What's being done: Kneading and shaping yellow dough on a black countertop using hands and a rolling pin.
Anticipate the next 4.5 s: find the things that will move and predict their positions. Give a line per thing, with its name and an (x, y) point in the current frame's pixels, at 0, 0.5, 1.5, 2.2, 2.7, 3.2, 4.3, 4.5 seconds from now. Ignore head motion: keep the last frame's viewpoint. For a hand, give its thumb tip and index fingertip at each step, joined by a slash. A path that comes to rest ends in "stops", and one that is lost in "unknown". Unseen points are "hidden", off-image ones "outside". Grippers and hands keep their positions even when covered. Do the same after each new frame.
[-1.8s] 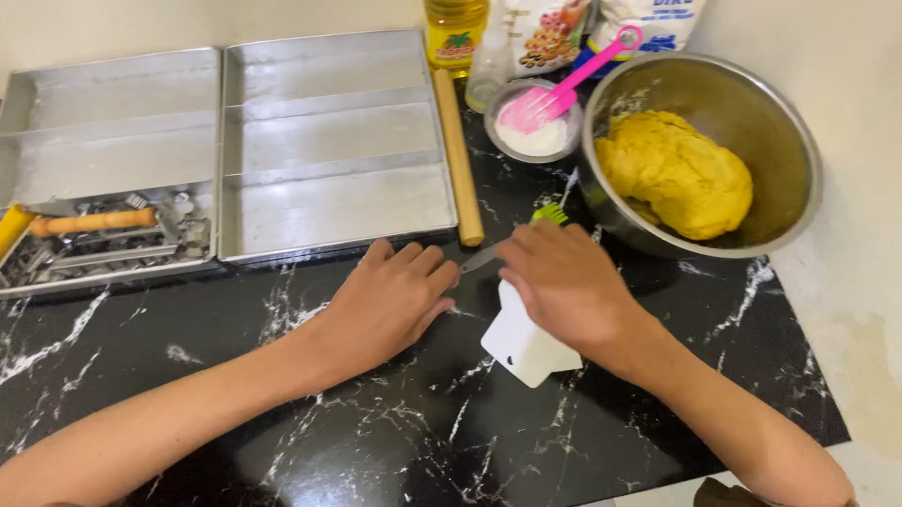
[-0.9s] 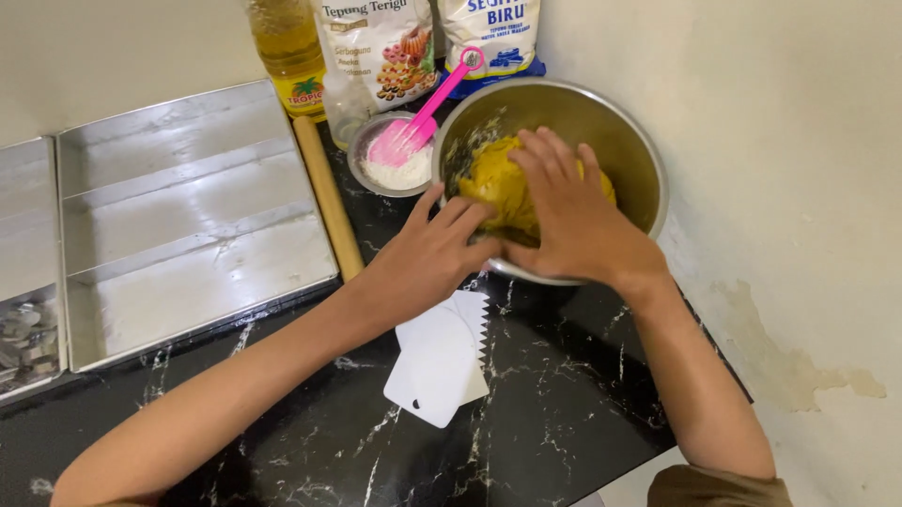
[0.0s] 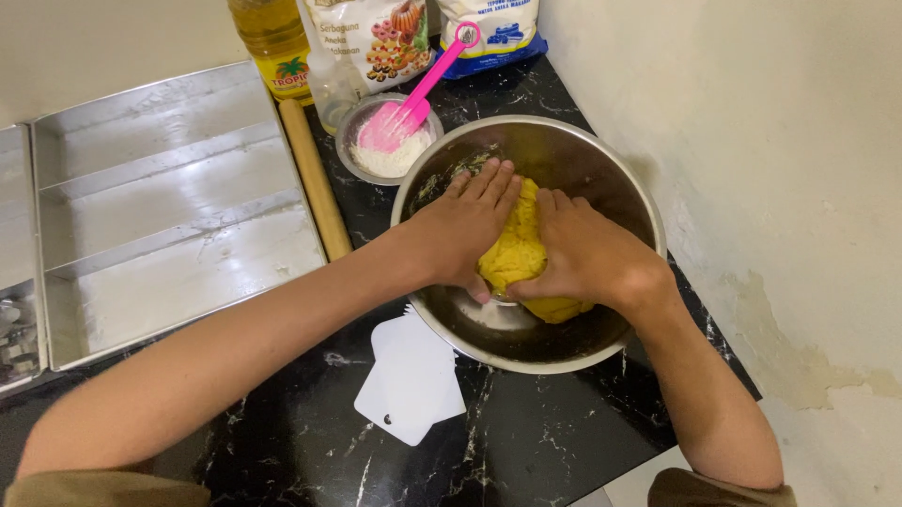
large steel mixing bowl: (528, 244) (528, 244) (528, 244) (512, 240) stops
large yellow dough lump: (524, 246) (527, 244) (522, 241) (530, 244) (523, 236) (520, 225) (502, 227) (504, 229)
left hand: (475, 300)/(519, 176) (476, 264)/(509, 197) (494, 273)/(514, 196) (501, 298)/(572, 218) (553, 254)/(555, 213) (487, 290)/(508, 182) (479, 264)/(482, 210) (480, 265)/(488, 206)
right hand: (511, 297)/(546, 194) (525, 276)/(547, 197) (520, 260)/(549, 219) (596, 240)/(589, 229) (555, 270)/(586, 211) (566, 249)/(557, 209) (512, 260)/(522, 207) (515, 250)/(525, 204)

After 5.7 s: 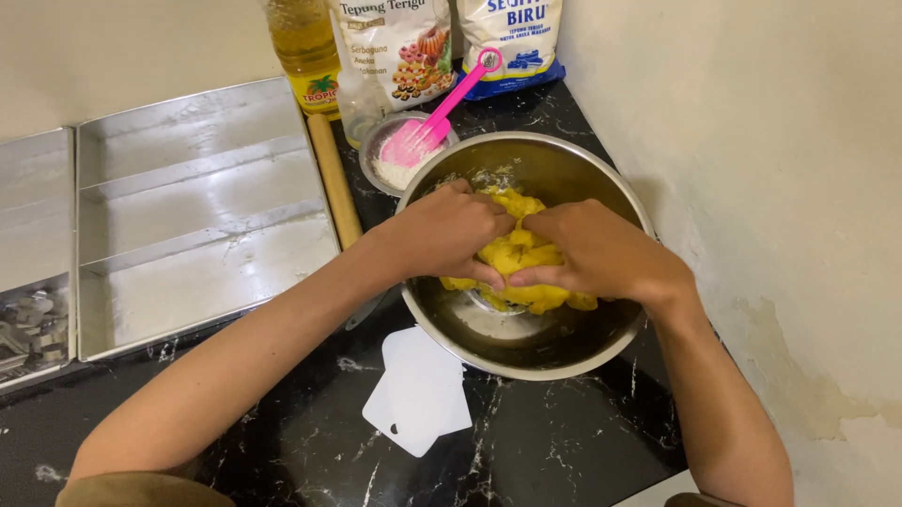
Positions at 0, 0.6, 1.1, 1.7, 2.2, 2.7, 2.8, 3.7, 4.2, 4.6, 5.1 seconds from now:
left hand: (493, 299)/(489, 237) (501, 291)/(498, 243) (512, 306)/(528, 228) (508, 288)/(512, 248) (503, 285)/(511, 247) (522, 272)/(505, 242) (522, 269)/(509, 242) (499, 279)/(500, 257) (488, 255)/(490, 234) (482, 242)/(480, 225) (483, 248)/(479, 232)
right hand: (507, 289)/(546, 251) (530, 261)/(530, 237) (507, 310)/(542, 235) (520, 307)/(525, 250) (523, 287)/(540, 243) (535, 255)/(547, 236) (538, 248)/(552, 237) (530, 287)/(540, 225) (504, 276)/(528, 227) (522, 225)/(542, 209) (538, 196)/(555, 193)

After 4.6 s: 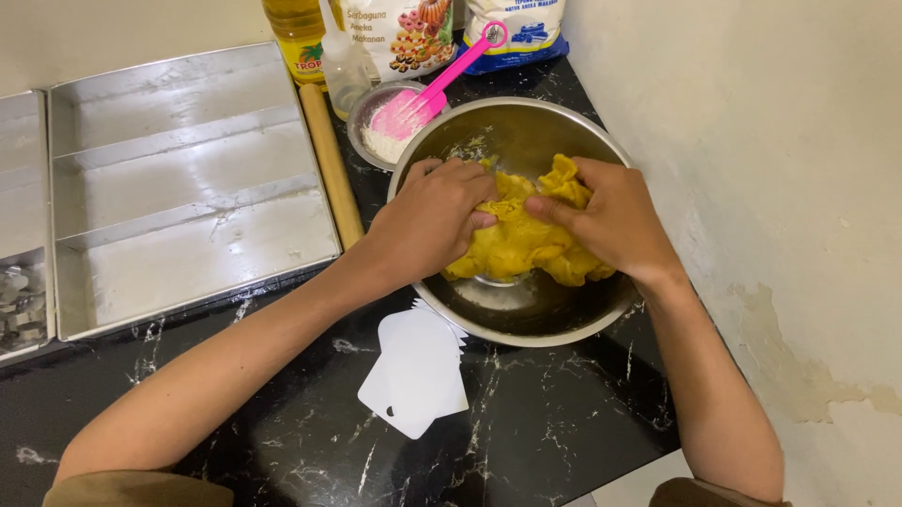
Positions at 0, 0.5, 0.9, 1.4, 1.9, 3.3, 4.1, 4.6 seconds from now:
large yellow dough lump: (519, 230) (526, 226) (517, 226) (506, 221) (520, 219) (524, 235) (475, 250) (475, 250)
small yellow dough piece: hidden hidden hidden hidden hidden (641, 152) (492, 177) (455, 141)
left hand: (488, 222)/(486, 204) (489, 229)/(485, 212) (482, 224)/(481, 207) (478, 224)/(477, 206) (484, 250)/(511, 165) (503, 290)/(540, 252) (522, 270)/(491, 114) (473, 150)/(492, 159)
right hand: (529, 205)/(549, 190) (547, 176)/(562, 174) (522, 248)/(577, 232) (524, 228)/(561, 219) (533, 195)/(559, 182) (603, 133)/(605, 157) (611, 157)/(509, 171) (569, 166)/(534, 164)

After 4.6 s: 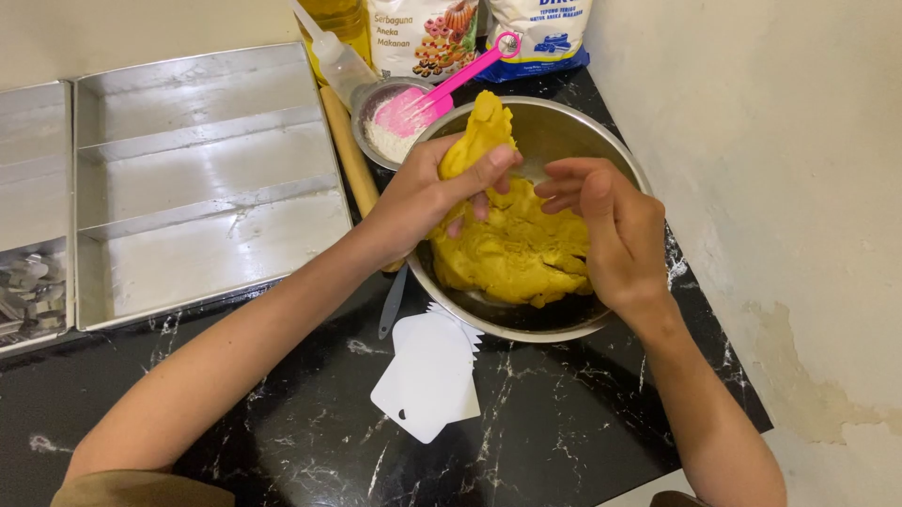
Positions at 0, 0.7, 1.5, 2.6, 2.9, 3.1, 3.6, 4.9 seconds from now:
small yellow dough piece: (479, 146) (488, 170) (519, 223) (569, 214) (581, 234) (573, 231) (556, 194) (464, 185)
left hand: (499, 155)/(513, 166) (521, 175)/(487, 218) (486, 195)/(516, 228) (503, 167)/(515, 145) (508, 172)/(510, 138) (513, 186)/(514, 145) (524, 201)/(520, 147) (507, 194)/(486, 215)
right hand: (593, 175)/(555, 172) (518, 233)/(556, 140) (504, 274)/(514, 166) (530, 239)/(531, 214) (561, 196)/(550, 232) (534, 223)/(540, 243) (641, 140)/(526, 149) (517, 220)/(526, 203)

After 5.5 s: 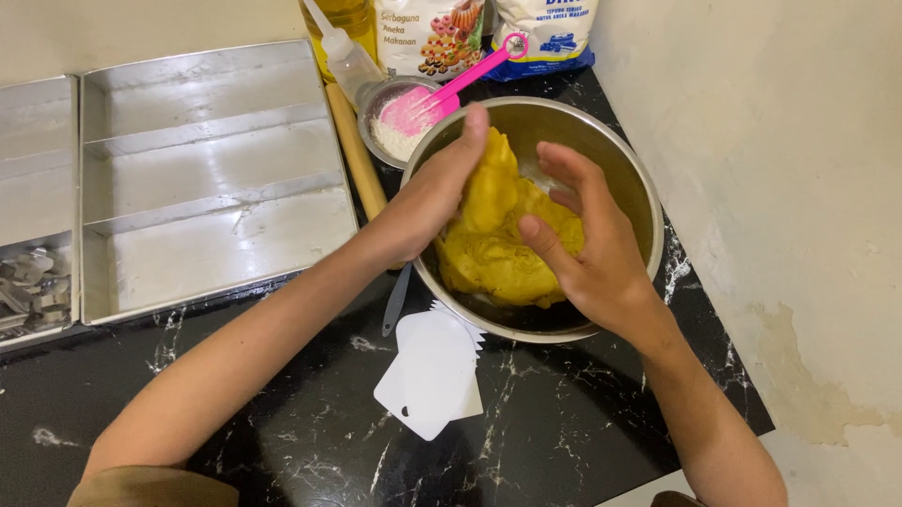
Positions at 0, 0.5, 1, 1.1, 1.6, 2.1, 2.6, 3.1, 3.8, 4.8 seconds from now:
small yellow dough piece: (486, 180) (557, 187) (611, 223) (617, 230) (610, 230) (546, 210) (570, 210) (549, 214) (495, 158) (474, 193)
left hand: (470, 118)/(493, 133) (472, 126)/(527, 153) (473, 124)/(515, 165) (480, 130)/(516, 171) (495, 151)/(519, 189) (467, 125)/(494, 142) (591, 115)/(571, 65) (556, 101)/(564, 75) (493, 121)/(511, 142) (489, 127)/(484, 217)
right hand: (521, 222)/(548, 147) (522, 229)/(569, 135) (680, 137)/(593, 201) (665, 144)/(605, 225) (609, 159)/(587, 233) (548, 213)/(527, 178) (558, 212)/(549, 189) (554, 213)/(546, 188) (578, 202)/(530, 157) (524, 227)/(531, 190)

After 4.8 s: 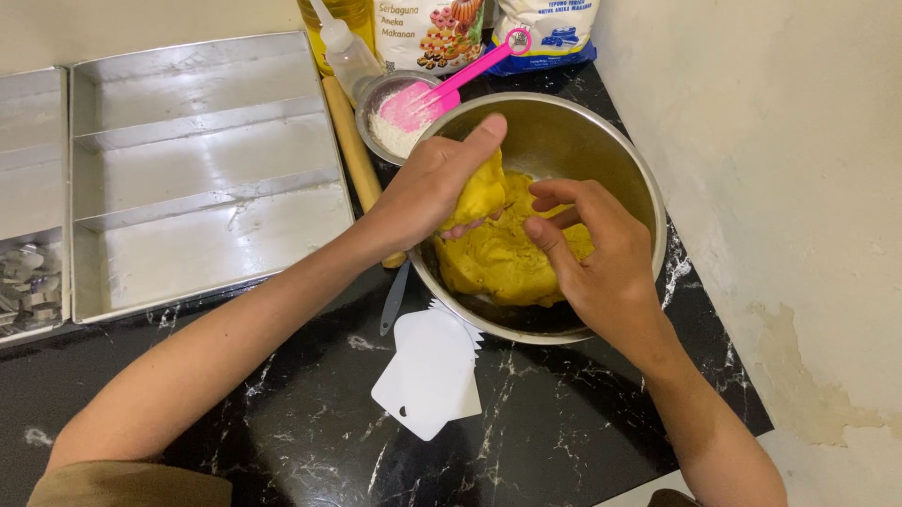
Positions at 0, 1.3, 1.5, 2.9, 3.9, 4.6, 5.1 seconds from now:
large steel mixing bowl: (536, 218) (536, 218) (536, 218) (536, 218) (536, 218) (536, 218) (559, 227)
large yellow dough lump: (510, 249) (510, 249) (510, 249) (510, 249) (510, 249) (510, 249) (554, 255)
small yellow dough piece: (476, 190) (565, 221) (585, 234) (478, 164) (474, 169) (488, 178) (513, 196)
left hand: (494, 123)/(486, 215) (473, 131)/(508, 127) (474, 132)/(509, 133) (474, 113)/(504, 141) (526, 193)/(492, 186) (494, 220)/(513, 168) (554, 214)/(532, 180)
right hand: (527, 225)/(535, 188) (535, 243)/(550, 190) (556, 232)/(552, 241) (657, 233)/(531, 160) (532, 247)/(542, 229) (516, 254)/(534, 220) (529, 251)/(552, 195)

